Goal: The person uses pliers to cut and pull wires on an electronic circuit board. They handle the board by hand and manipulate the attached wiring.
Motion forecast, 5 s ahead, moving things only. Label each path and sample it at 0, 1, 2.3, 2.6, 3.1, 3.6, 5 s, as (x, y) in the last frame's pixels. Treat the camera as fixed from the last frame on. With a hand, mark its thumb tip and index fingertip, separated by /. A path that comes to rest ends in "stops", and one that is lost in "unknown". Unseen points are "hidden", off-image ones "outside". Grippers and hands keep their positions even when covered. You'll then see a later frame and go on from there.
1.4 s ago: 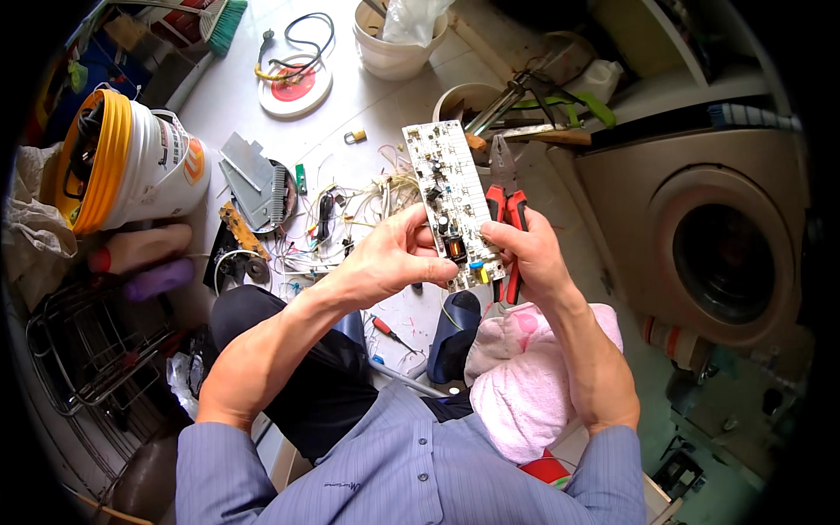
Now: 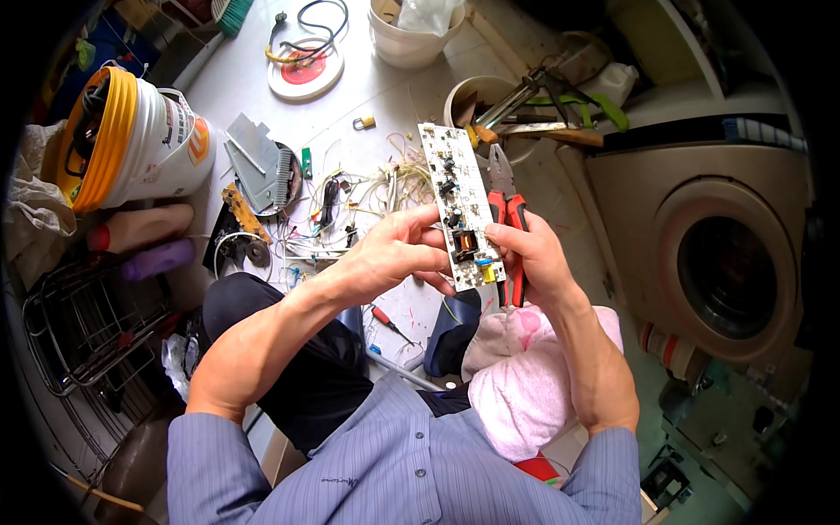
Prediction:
white circuit board: (461, 206) (458, 211) (446, 202) (445, 204) (442, 206) (390, 185) (367, 158)
red-handled pliers: (505, 205) (504, 205) (503, 194) (502, 188) (495, 190) (456, 206) (443, 251)
left hand: (454, 258)/(476, 221) (447, 234)/(464, 226) (452, 252)/(463, 211) (444, 239)/(458, 212) (445, 238)/(456, 203) (407, 174)/(430, 172) (385, 148)/(383, 135)
right hand: (491, 227)/(488, 225) (486, 222)/(492, 230) (482, 211)/(476, 203) (479, 208)/(476, 201) (472, 213)/(471, 208) (445, 228)/(441, 213) (449, 271)/(459, 263)

